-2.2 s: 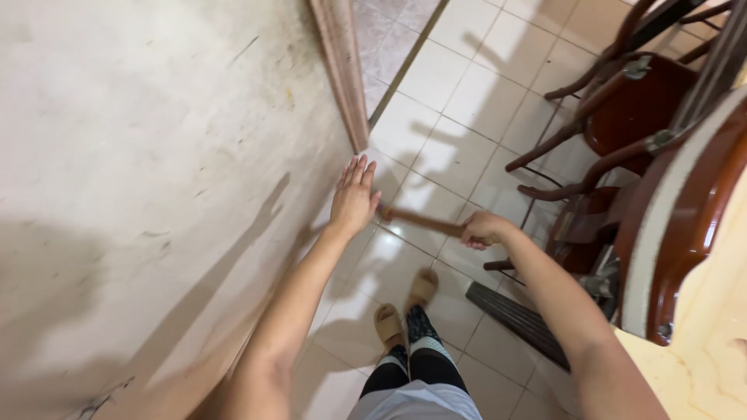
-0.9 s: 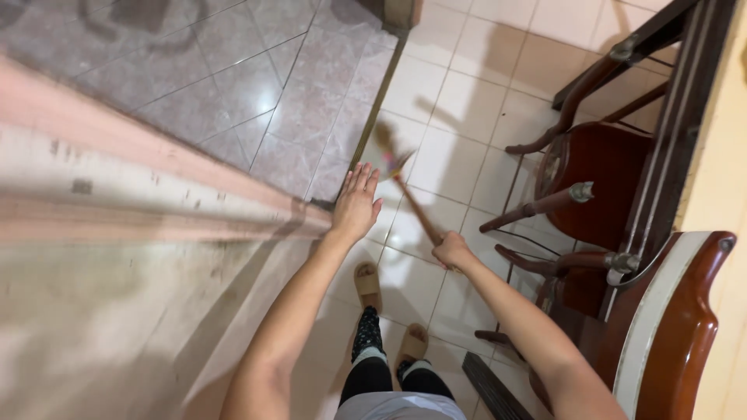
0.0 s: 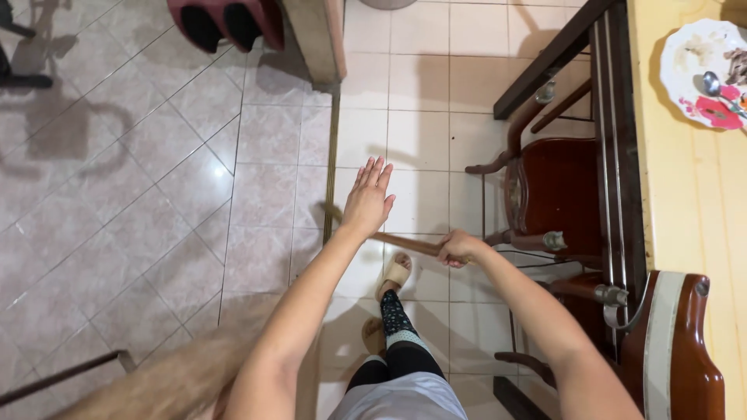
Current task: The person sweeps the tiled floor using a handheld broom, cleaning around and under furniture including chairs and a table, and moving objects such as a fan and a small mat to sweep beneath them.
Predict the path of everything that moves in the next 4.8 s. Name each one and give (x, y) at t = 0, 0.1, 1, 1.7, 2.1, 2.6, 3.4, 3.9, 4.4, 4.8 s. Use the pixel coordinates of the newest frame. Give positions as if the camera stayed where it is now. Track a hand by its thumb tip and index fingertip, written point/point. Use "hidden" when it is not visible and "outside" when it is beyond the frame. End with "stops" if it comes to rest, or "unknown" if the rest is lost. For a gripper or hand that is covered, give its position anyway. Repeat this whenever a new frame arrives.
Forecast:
short broom with wooden handle: (388, 238) (387, 234) (476, 194) (500, 350) (547, 385) (510, 317) (407, 367) outside outside (370, 362)
wooden chair with white-trimmed backrest: (624, 344) (624, 344) (624, 344) (624, 344) (604, 373) (584, 374) outside outside outside (457, 397)
left hand: (392, 197)/(388, 165) (402, 182)/(400, 151) (524, 163)/(553, 142) (602, 316)/(625, 275) (628, 289)/(651, 258) (623, 302)/(638, 292) (459, 386)/outside outside outside outside
right hand: (441, 259)/(436, 251) (436, 251)/(437, 250) (510, 226)/(516, 237) (484, 399)/(482, 387) outside (580, 415)/(583, 418) outside outside outside (343, 417)/outside

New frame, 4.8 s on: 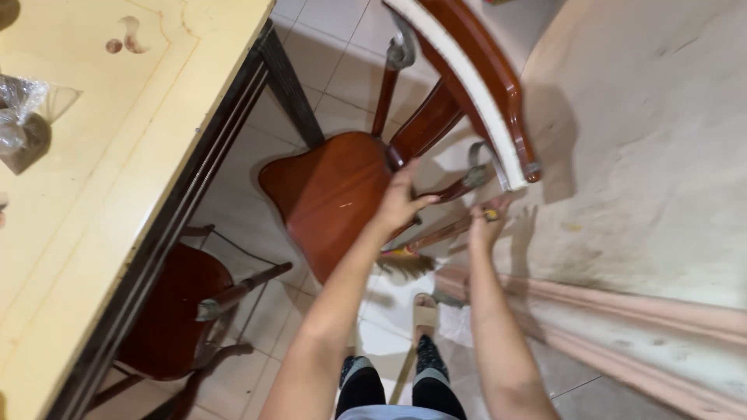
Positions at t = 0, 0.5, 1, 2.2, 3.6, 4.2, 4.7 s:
short broom with wooden handle: (432, 239) (424, 221) (440, 216) (412, 235) (392, 310) (337, 297) (282, 180)
wooden chair with white-trimmed backrest: (368, 187) (375, 186) (409, 164) (428, 141) stops
left hand: (435, 201)/(414, 161) (320, 237)/(282, 225) (342, 203)/(306, 183) (407, 262)/(413, 221) (339, 326)/(331, 293) (276, 322)/(265, 288) (267, 232)/(240, 210)
right hand: (475, 209)/(510, 195) (471, 184)/(492, 171) (505, 186)/(523, 177) (422, 219)/(426, 224) (457, 351)/(444, 342) (390, 309)/(386, 296) (322, 205)/(318, 193)

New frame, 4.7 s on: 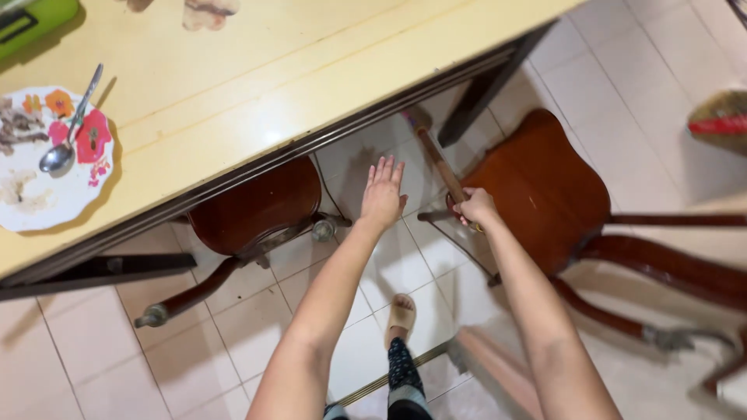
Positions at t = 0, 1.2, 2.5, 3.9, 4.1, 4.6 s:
short broom with wooden handle: (438, 161) (424, 195) (427, 222) (540, 324) (534, 317) (729, 346)
left hand: (404, 199)/(400, 163) (391, 189)/(384, 156) (383, 268)/(386, 234) (656, 359)/(652, 333) (646, 358)/(642, 332) (737, 401)/(713, 327)
right hand: (456, 209)/(458, 196) (443, 215)/(443, 212) (445, 268)/(450, 252) (637, 312)/(657, 312) (703, 366)/(695, 346) (669, 369)/(657, 351)

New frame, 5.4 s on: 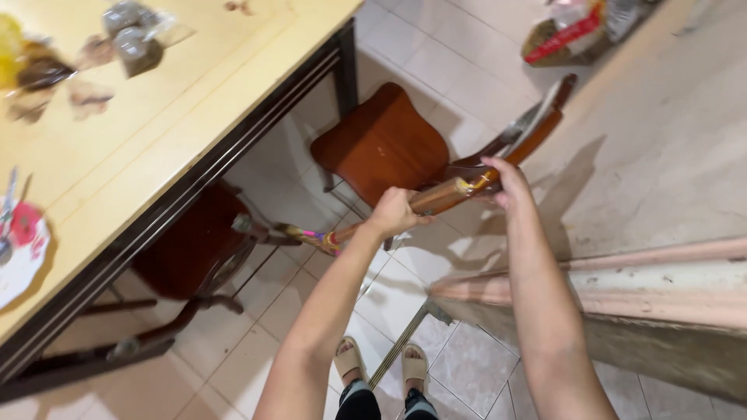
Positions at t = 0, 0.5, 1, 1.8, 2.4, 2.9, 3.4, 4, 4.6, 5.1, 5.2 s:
short broom with wooden handle: (356, 230) (346, 271) (358, 275) (301, 267) (256, 326) (228, 264) (261, 248) (357, 199) (439, 232) (383, 254) (399, 245)
wooden chair with white-trimmed backrest: (420, 157) (401, 164) (402, 167) (375, 172) (334, 169) (314, 148) (310, 130) (303, 151) stops
left hand: (432, 223)/(424, 199) (425, 258)/(412, 240) (436, 261)/(425, 240) (379, 262)/(369, 241) (310, 249)/(295, 230) (270, 189)/(248, 174) (271, 174)/(231, 163) (413, 200)/(409, 170) (363, 239)/(356, 209) (348, 292)/(331, 267) (341, 315)/(322, 290)
right hand: (485, 156)/(484, 161) (472, 179)/(473, 177) (478, 179)/(478, 177) (429, 184)/(428, 184) (358, 174)/(363, 179) (312, 118)/(318, 123) (289, 93)/(300, 103) (421, 191)/(421, 193) (428, 255)/(430, 259) (440, 276)/(427, 262) (437, 275)/(433, 265)

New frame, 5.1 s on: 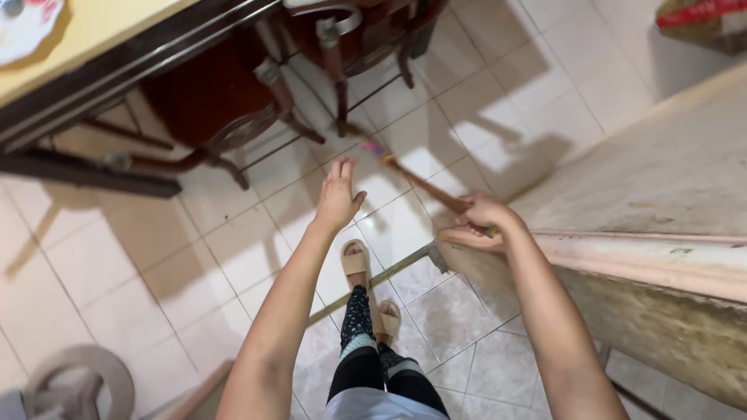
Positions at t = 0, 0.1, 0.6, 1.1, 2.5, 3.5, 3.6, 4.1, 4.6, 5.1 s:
short broom with wooden handle: (411, 177) (431, 175) (300, 264) (362, 270) (182, 280) (109, 219) (97, 218) (158, 217) (130, 307) (209, 363)
wooden chair with missing backrest: (212, 93) (212, 93) (212, 93) (212, 93) (212, 93) (212, 93) (212, 93) (223, 109) (233, 141) (287, 187)
left hand: (362, 195)/(354, 161) (347, 216)/(336, 182) (254, 304)/(229, 278) (202, 371)/(173, 348) (135, 317)/(102, 293) (174, 228)/(173, 200) (155, 209)/(134, 172) (150, 173)/(131, 161) (177, 260)/(162, 243) (261, 326)/(243, 310)
right hand: (462, 221)/(454, 203) (459, 220)/(457, 209) (334, 283)/(335, 280) (370, 303)/(374, 301) (245, 284)/(243, 265) (234, 173)/(243, 160) (279, 124)/(315, 108) (291, 94)/(293, 79) (334, 157)/(336, 143) (403, 214)/(407, 199)

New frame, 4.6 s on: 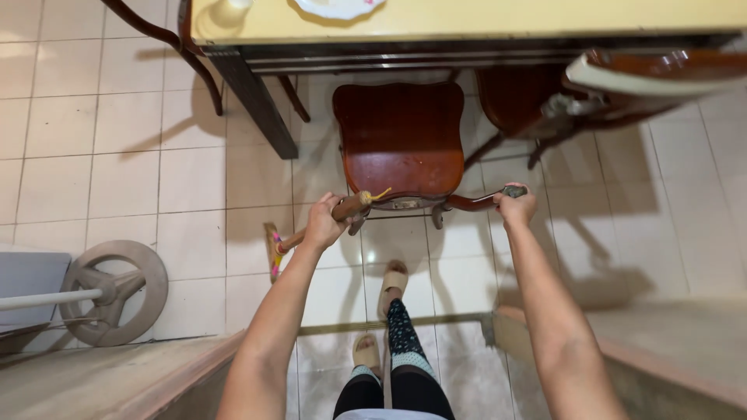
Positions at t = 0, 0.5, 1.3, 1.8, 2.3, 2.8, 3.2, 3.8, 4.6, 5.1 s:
short broom with wooden handle: (298, 238) (339, 320) (359, 398) (315, 256) (403, 117) (359, 133) (409, 107) (355, 132) (354, 125) (304, 201)
wooden chair with missing backrest: (399, 142) (425, 198) (445, 228) stops
left hand: (352, 219)/(347, 199) (396, 310)/(389, 289) (423, 371)/(431, 353) (364, 276)/(375, 245) (336, 174)/(333, 133) (310, 157)/(302, 124) (312, 153)/(305, 118) (311, 157)/(305, 120) (290, 161)/(281, 126) (259, 195)/(251, 157)
right hand: (498, 198)/(506, 188) (541, 274)/(552, 264) (491, 302)/(482, 298) (380, 284)/(376, 276) (425, 159)/(429, 141) (392, 158)/(392, 154) (441, 141)/(435, 135) (423, 154)/(416, 145) (419, 152)/(413, 139) (324, 219)/(326, 217)

